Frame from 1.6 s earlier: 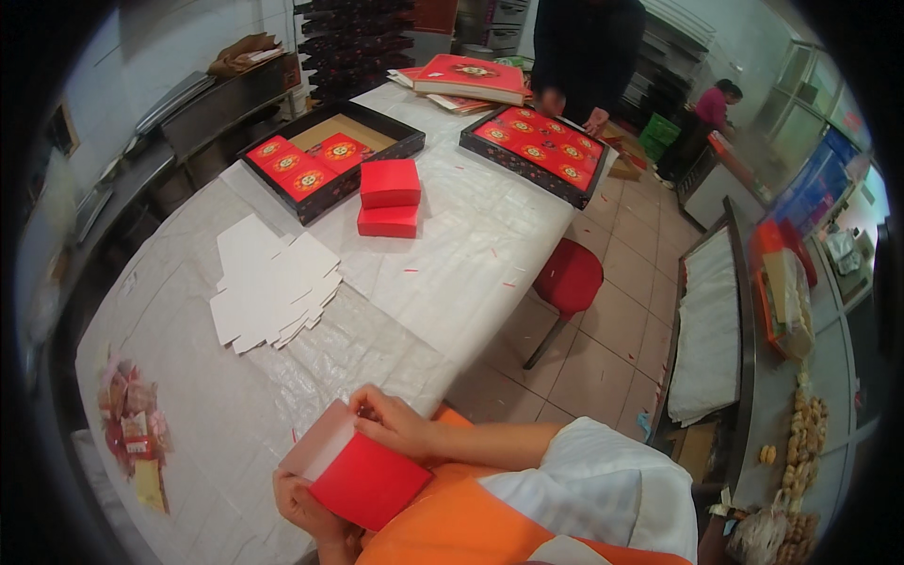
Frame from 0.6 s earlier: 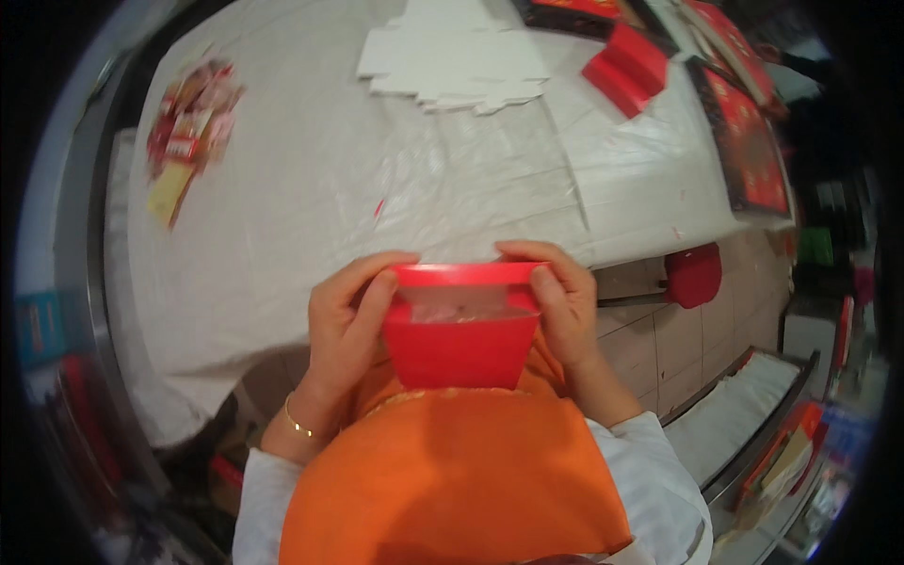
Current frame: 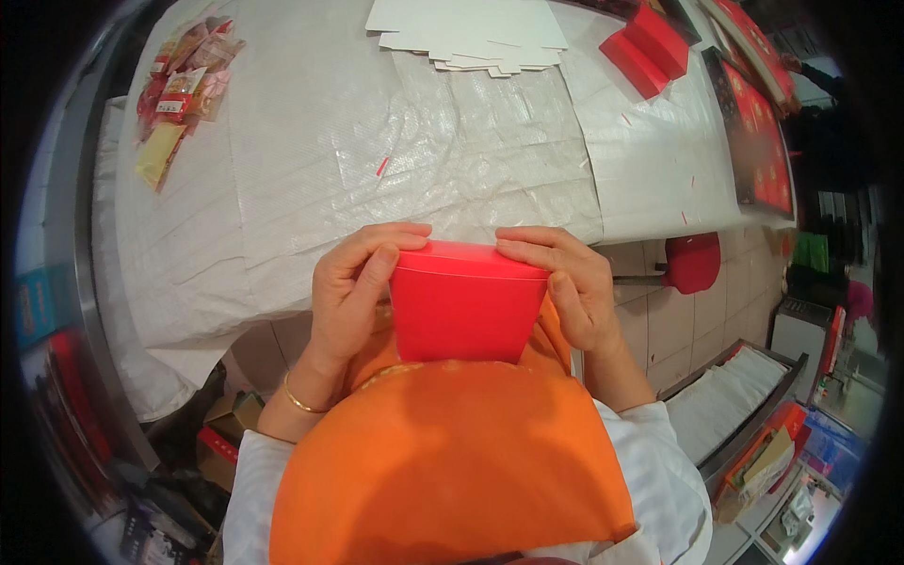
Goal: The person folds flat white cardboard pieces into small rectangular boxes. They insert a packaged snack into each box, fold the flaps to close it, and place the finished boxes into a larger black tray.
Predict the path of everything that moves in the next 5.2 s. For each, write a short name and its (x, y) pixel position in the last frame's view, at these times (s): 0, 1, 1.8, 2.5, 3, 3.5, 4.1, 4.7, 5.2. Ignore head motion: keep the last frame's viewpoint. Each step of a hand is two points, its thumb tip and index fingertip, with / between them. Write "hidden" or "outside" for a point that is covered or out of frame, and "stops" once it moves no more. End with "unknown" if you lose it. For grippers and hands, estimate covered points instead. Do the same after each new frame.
small red box: (465, 304) (486, 175) (662, 42) stops
left hand: (389, 247)/(419, 246) (408, 184)/(390, 143) (392, 211)/(387, 176) (390, 221)/(381, 190) (385, 242)/(382, 209) (390, 251)/(389, 205) (389, 243)/(387, 196) (402, 182)/(370, 152) (393, 181)/(357, 158)
right hand: (548, 270)/(511, 249) (528, 181)/(548, 140) (674, 84)/(690, 84) (573, 129)/(567, 97) (574, 143)/(561, 108) (572, 147)/(561, 114) (560, 147)/(549, 122) (577, 115)/(571, 90) (576, 106)/(571, 81)

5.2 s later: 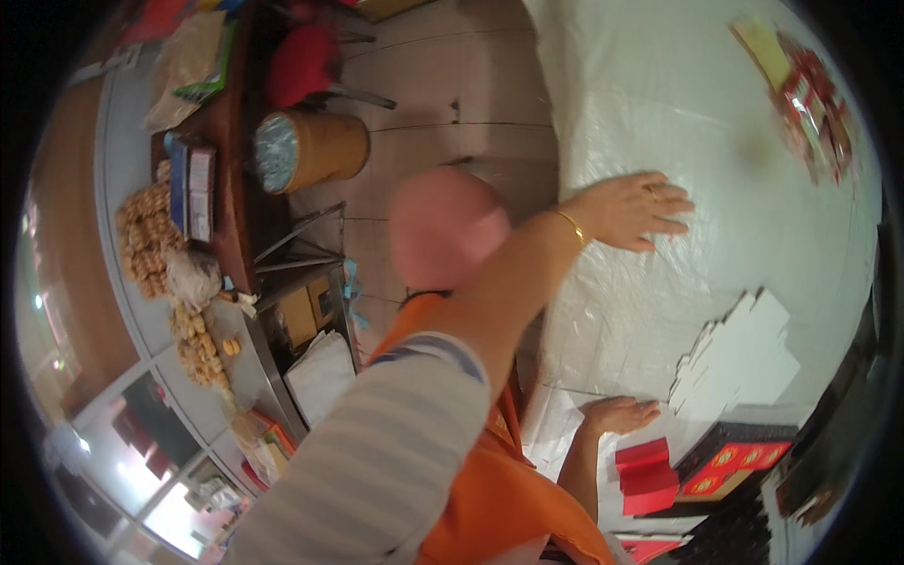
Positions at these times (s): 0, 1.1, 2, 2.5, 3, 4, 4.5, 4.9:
small red box: (650, 489) (650, 489) (643, 472) (563, 467) (563, 467) (597, 521) (605, 503) (607, 506)
stack of two red boxes: (643, 458) (643, 458) (664, 460) (566, 460) stops
large black tray: (732, 463) (732, 463) (732, 463) (732, 463) (674, 481) (664, 495) stops
left hand: (653, 248)/(685, 230) (629, 204)/(669, 197) (663, 452)/(664, 428) (647, 437)/(675, 423) (636, 441)/(661, 448) (578, 530)/(575, 542) (603, 483)/(624, 501) (598, 501)/(624, 490)
right hand: (637, 399)/(655, 403) (612, 372)/(643, 380) (648, 477)/(652, 457) (610, 485)/(627, 496) (593, 491)/(611, 493) (586, 532)/(597, 514) (590, 516)/(592, 515) (591, 522)/(590, 513)

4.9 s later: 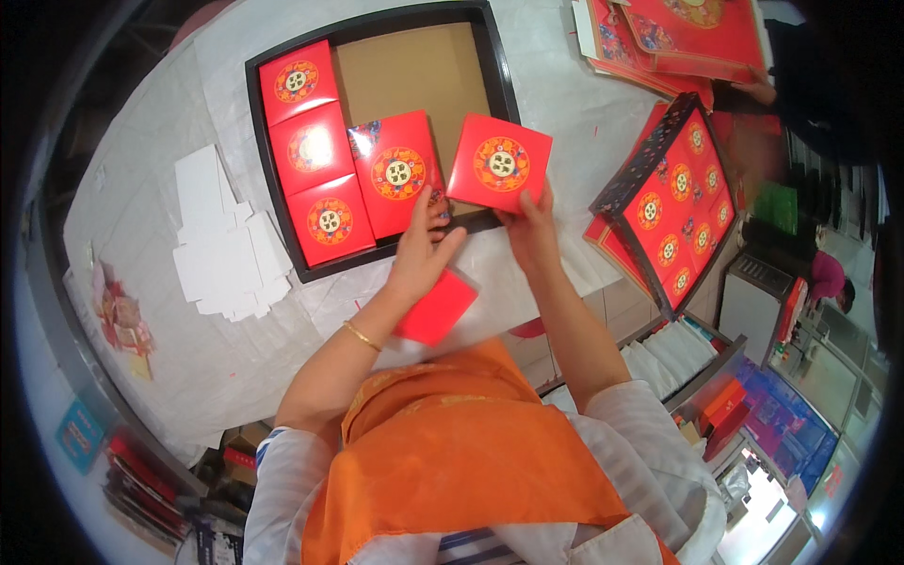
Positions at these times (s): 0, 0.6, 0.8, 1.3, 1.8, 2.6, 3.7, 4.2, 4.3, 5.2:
small red box: (499, 165) (481, 169) (481, 169) (484, 169) (477, 168) (476, 176) (498, 170) (483, 205) stops
stack of two red boxes: (435, 307) (435, 307) (435, 307) (435, 307) (435, 307) (435, 307) (435, 307) (426, 305) (423, 303) (498, 201)
large black tray: (386, 133) (386, 133) (386, 133) (386, 133) (386, 133) (386, 133) (386, 133) (386, 133) (386, 133) (401, 150)
left hand: (457, 235)/(434, 192) (451, 163)/(431, 129) (460, 174)/(433, 142) (442, 185)/(430, 148) (439, 197)/(428, 150) (441, 217)/(432, 184) (452, 207)/(462, 148) (398, 282)/(368, 241) (387, 319)/(351, 286) (471, 291)/(439, 247)
right hand: (524, 189)/(535, 170) (521, 195)/(539, 172) (511, 189)/(527, 160) (457, 203)/(460, 141) (450, 188)/(449, 138) (460, 185)/(460, 141) (462, 196)/(468, 152) (483, 238)/(489, 201) (480, 277)/(490, 244) (515, 215)/(520, 178)

